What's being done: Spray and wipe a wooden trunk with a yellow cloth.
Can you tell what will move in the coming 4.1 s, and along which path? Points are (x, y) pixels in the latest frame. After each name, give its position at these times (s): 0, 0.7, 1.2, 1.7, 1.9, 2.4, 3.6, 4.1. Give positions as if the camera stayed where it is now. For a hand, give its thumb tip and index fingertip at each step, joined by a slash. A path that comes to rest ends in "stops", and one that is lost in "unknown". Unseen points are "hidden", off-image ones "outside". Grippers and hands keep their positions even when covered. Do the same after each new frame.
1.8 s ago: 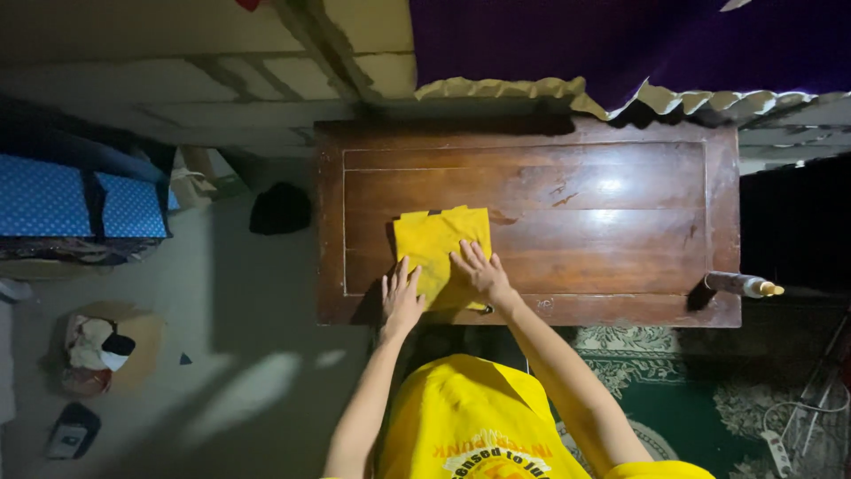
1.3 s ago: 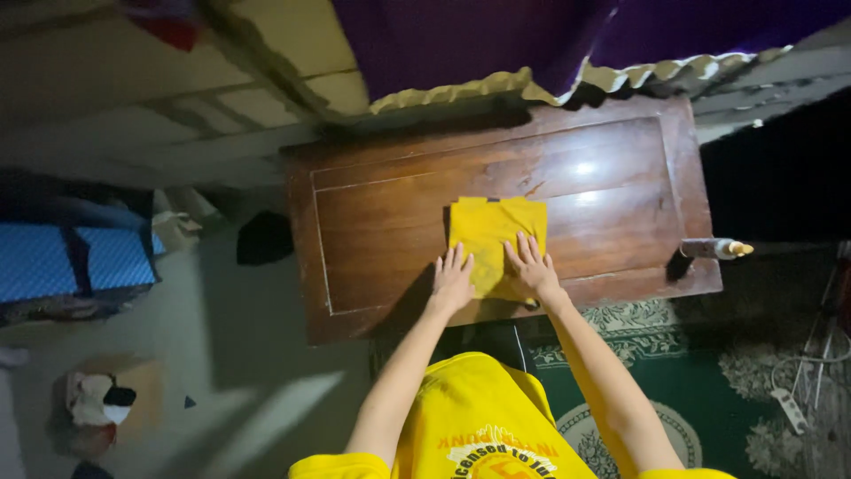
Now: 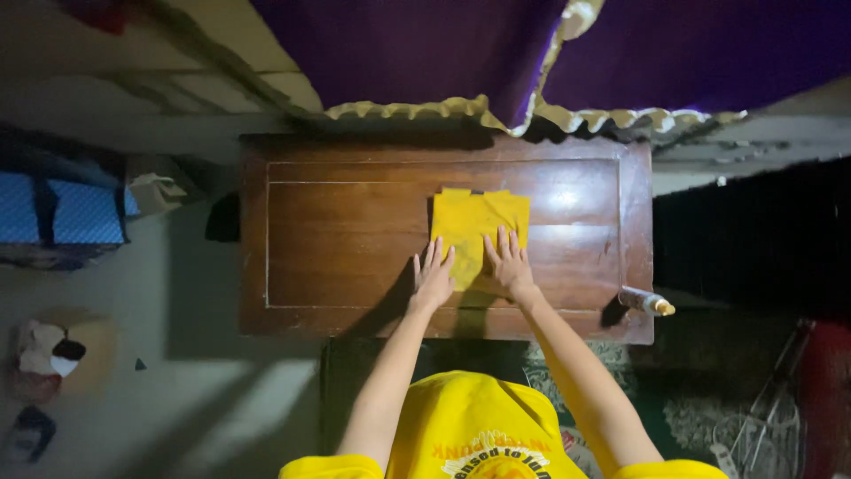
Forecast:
folded yellow cloth: (479, 242) (390, 292) (339, 289) (285, 273) (272, 267) (305, 291) (286, 297) (256, 283)
left hand: (451, 281)/(451, 247) (385, 339)/(367, 313) (339, 327)/(323, 311) (298, 313)/(271, 300) (285, 304)/(272, 293) (329, 328)/(302, 318) (316, 318)/(284, 320) (283, 303)/(251, 301)
right hand: (491, 268)/(488, 236) (420, 327)/(395, 291) (370, 313)/(338, 289) (308, 294)/(281, 270) (295, 285)/(265, 263) (332, 307)/(301, 288) (315, 304)/(283, 290) (278, 293)/(260, 275)

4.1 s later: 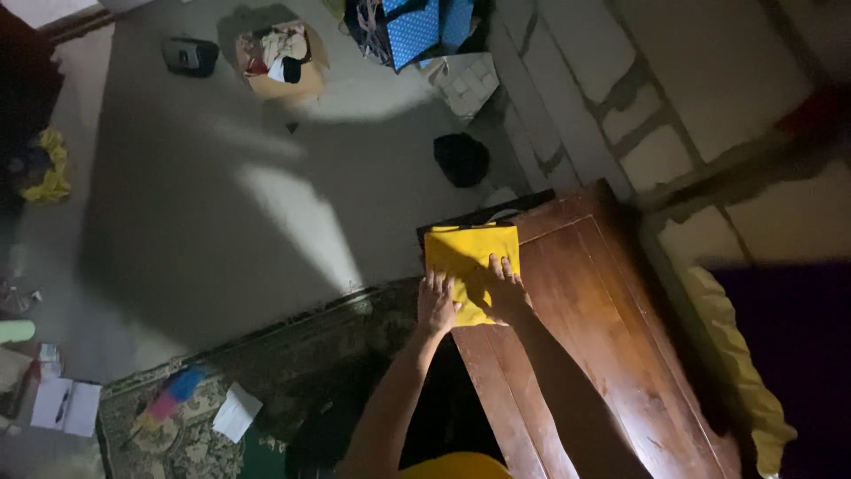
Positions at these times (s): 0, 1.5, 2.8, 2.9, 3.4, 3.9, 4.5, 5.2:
folded yellow cloth: (472, 273) (525, 320) (514, 321) (517, 313) (482, 369) (511, 331) (486, 361) (494, 341)
left hand: (461, 304)/(450, 273) (483, 326)/(502, 309) (475, 333)/(496, 303) (480, 323)/(502, 293) (440, 373)/(470, 346) (474, 337)/(501, 308) (445, 368)/(474, 338) (457, 352)/(481, 319)
right hand: (476, 304)/(483, 274) (511, 345)/(540, 325) (500, 343)/(529, 327) (509, 339)/(533, 317) (459, 394)/(492, 381) (499, 362)/(526, 337) (464, 393)/(495, 372) (488, 376)/(505, 351)

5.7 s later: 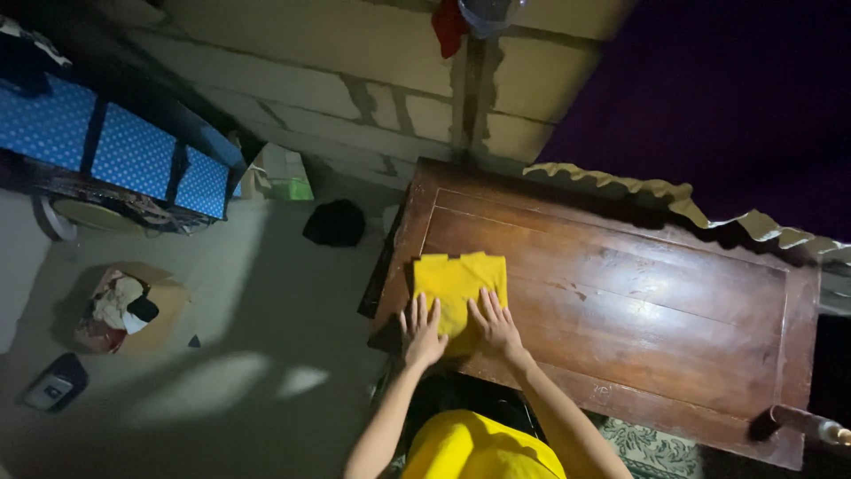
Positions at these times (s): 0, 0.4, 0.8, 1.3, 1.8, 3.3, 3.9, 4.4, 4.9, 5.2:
folded yellow cloth: (459, 302) (460, 305) (465, 328) (457, 295) (453, 297) (467, 336) (453, 281) (458, 322) (461, 320) (464, 340)
left hand: (446, 336)/(435, 298) (450, 339)/(435, 301) (455, 365)/(440, 326) (447, 330)/(431, 294) (446, 337)/(429, 299) (454, 374)/(440, 336) (441, 318)/(431, 279) (448, 359)/(434, 320) (445, 355)/(437, 318) (449, 379)/(437, 338)
right hand: (481, 332)/(471, 298) (482, 332)/(472, 303) (479, 378)/(478, 327) (473, 327)/(471, 296) (477, 320)/(470, 291) (487, 373)/(489, 333) (470, 322)/(477, 280) (485, 342)/(479, 313) (485, 356)/(483, 321) (487, 378)/(483, 339)

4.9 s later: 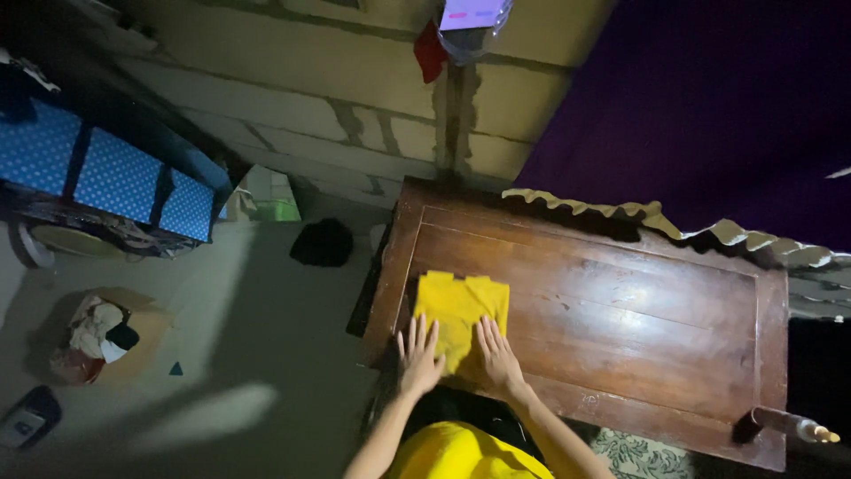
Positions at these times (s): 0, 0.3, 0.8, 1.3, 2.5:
folded yellow cloth: (459, 322) (461, 341) (444, 297) (528, 357) (438, 321)
left hand: (443, 357)/(434, 320) (447, 381)/(434, 340) (434, 334)/(420, 295) (505, 397)/(505, 356) (434, 364)/(414, 327)
right hand: (483, 357)/(481, 322) (485, 379)/(481, 340) (465, 327)/(464, 288) (534, 395)/(553, 355) (467, 339)/(458, 311)

